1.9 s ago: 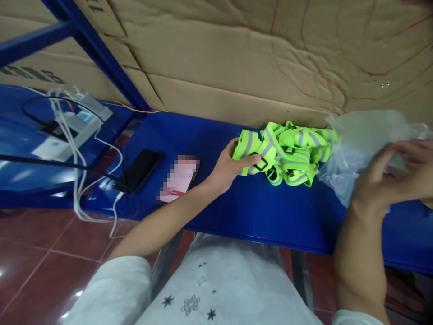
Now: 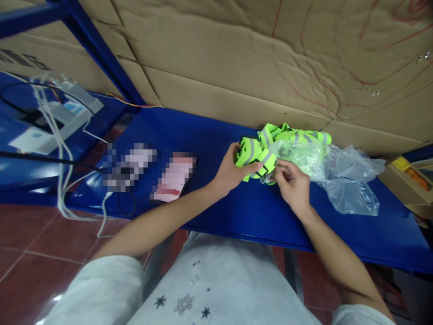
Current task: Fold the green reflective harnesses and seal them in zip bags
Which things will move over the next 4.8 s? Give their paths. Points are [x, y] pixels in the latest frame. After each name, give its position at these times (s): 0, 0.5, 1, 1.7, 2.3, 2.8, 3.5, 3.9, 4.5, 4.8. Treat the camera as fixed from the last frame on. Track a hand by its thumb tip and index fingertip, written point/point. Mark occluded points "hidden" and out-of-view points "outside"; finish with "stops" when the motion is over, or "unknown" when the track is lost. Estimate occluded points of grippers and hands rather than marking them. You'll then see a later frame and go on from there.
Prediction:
folded green reflective harness: [256, 156] [250, 155] [251, 155] [252, 155] [253, 151] [254, 157] [260, 181] [259, 180] [262, 194] [259, 189]
clear plastic zip bag: [301, 161] [291, 172] [289, 169] [295, 162] [292, 166] [281, 174] [272, 203] [271, 203] [273, 210] [270, 195]
left hand: [264, 165]/[247, 151] [262, 165]/[245, 148] [261, 164]/[247, 145] [262, 168]/[249, 142] [259, 159]/[249, 147] [267, 170]/[253, 152] [268, 179]/[269, 166] [264, 177]/[263, 156] [263, 193]/[267, 185] [261, 196]/[266, 192]
right hand: [275, 170]/[274, 163] [267, 175]/[265, 168] [263, 177]/[262, 167] [265, 179]/[261, 168] [267, 179]/[263, 165] [276, 183]/[273, 173] [272, 176]/[266, 170] [271, 175]/[266, 173] [273, 176]/[270, 171] [274, 179]/[274, 177]

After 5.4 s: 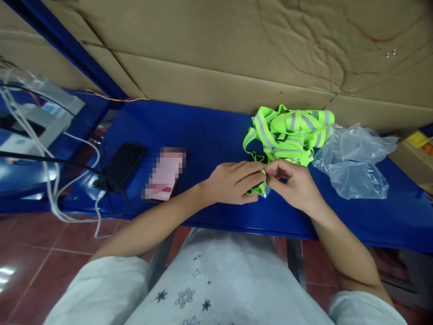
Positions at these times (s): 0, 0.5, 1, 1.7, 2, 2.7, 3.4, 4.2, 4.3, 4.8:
folded green reflective harness: [257, 187] [254, 191] [252, 177] [256, 168] [257, 175] [248, 162] [252, 155] [250, 156] [248, 153] [256, 155]
clear plastic zip bag: [265, 188] [268, 190] [262, 184] [260, 183] [265, 181] [260, 162] [266, 153] stops
left hand: [259, 188]/[263, 177] [259, 191]/[263, 182] [259, 175]/[260, 172] [255, 169]/[266, 160] [264, 179]/[268, 164] [242, 145]/[244, 144] [249, 158]/[244, 138] [257, 160]/[238, 142] [255, 159]/[235, 142] [252, 155]/[245, 144]
right hand: [266, 177]/[266, 177] [263, 174]/[265, 175] [264, 171]/[265, 172] [258, 173]/[258, 162] [262, 174]/[262, 164] [242, 187]/[255, 186] [262, 172]/[266, 165] [263, 170]/[264, 171] [261, 172]/[262, 176] [254, 172]/[267, 171]

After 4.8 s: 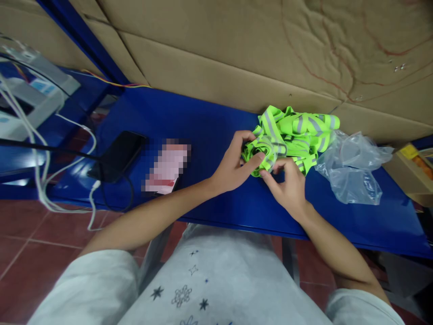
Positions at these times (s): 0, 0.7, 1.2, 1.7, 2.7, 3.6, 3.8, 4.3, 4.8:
folded green reflective harness: [265, 154] [278, 169] [273, 175] [275, 175] [277, 180] [260, 183] [262, 179] [225, 169] [269, 232]
clear plastic zip bag: [273, 152] [278, 160] [275, 161] [273, 159] [265, 173] [237, 175] [236, 171] [227, 169] [270, 223]
left hand: [262, 155]/[255, 143] [270, 165]/[276, 151] [269, 164]/[268, 163] [268, 164]/[269, 164] [270, 177]/[289, 154] [269, 180]/[276, 152] [273, 179]/[280, 152] [267, 185]/[295, 178] [274, 189]/[275, 182]
right hand: [261, 172]/[274, 172] [278, 168]/[281, 150] [274, 175]/[268, 164] [264, 180]/[269, 169] [278, 191]/[291, 161] [249, 205]/[249, 176] [258, 189]/[260, 176] [252, 205]/[247, 190] [278, 187]/[276, 191]

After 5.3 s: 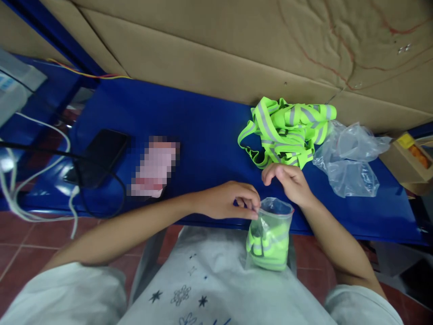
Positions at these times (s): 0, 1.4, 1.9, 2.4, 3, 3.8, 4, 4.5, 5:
folded green reflective harness: [268, 244] [230, 184] [229, 184] [232, 191] [232, 187] [234, 191] [234, 194] [236, 198] [237, 200]
clear plastic zip bag: [269, 235] [232, 177] [231, 177] [234, 183] [232, 180] [235, 185] [235, 188] [236, 191] [238, 194]
left hand: [260, 220]/[260, 216] [238, 145]/[241, 154] [240, 147]/[239, 154] [245, 157]/[243, 161] [242, 151]/[243, 158] [247, 157]/[247, 163] [248, 160]/[247, 165] [250, 163]/[249, 167] [252, 166]/[252, 169]
right hand: [276, 170]/[267, 187] [263, 171]/[264, 167] [264, 169]/[268, 173] [263, 172]/[267, 177] [264, 170]/[268, 174] [265, 172]/[267, 174] [264, 173]/[268, 175] [262, 175]/[266, 177] [261, 175]/[265, 178]

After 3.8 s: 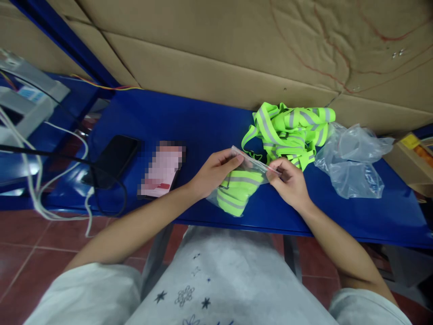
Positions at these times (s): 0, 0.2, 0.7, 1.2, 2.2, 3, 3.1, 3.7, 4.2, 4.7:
folded green reflective harness: [237, 190] [237, 193] [238, 197] [240, 199] [241, 203] [242, 203] [242, 203] [243, 206] [244, 210] [244, 212]
clear plastic zip bag: [237, 184] [238, 187] [239, 190] [241, 193] [242, 197] [243, 197] [243, 197] [243, 201] [245, 204] [245, 206]
left hand: [249, 157]/[249, 163] [250, 160]/[249, 165] [252, 163]/[251, 167] [254, 165]/[254, 169] [255, 170]/[259, 171] [255, 170]/[259, 171] [255, 170]/[259, 171] [258, 174]/[262, 171] [260, 177]/[262, 178] [258, 175]/[258, 176]
right hand: [267, 172]/[269, 174] [266, 173]/[269, 175] [264, 175]/[268, 177] [263, 175]/[267, 178] [262, 175]/[264, 178] [264, 178]/[265, 179] [264, 178]/[265, 179] [263, 178]/[265, 180] [261, 178]/[263, 179] [258, 179]/[259, 178]

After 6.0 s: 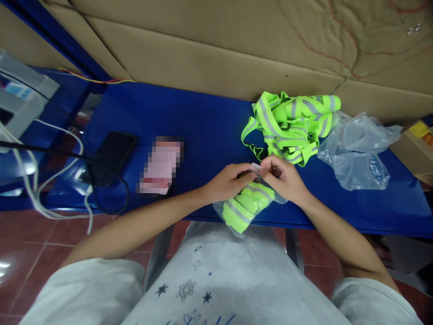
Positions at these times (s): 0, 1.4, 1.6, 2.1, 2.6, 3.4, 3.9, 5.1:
left hand: [258, 175]/[258, 180] [261, 175]/[257, 180] [258, 172]/[258, 171] [257, 174]/[257, 176] [259, 180]/[259, 184] [257, 179]/[262, 185] [257, 181]/[255, 181] [259, 182]/[258, 183]
right hand: [259, 171]/[262, 172] [258, 173]/[262, 175] [258, 172]/[261, 172] [262, 176]/[260, 177] [262, 185]/[261, 183] [266, 187]/[265, 190] [263, 188]/[264, 193] [259, 182]/[261, 187]

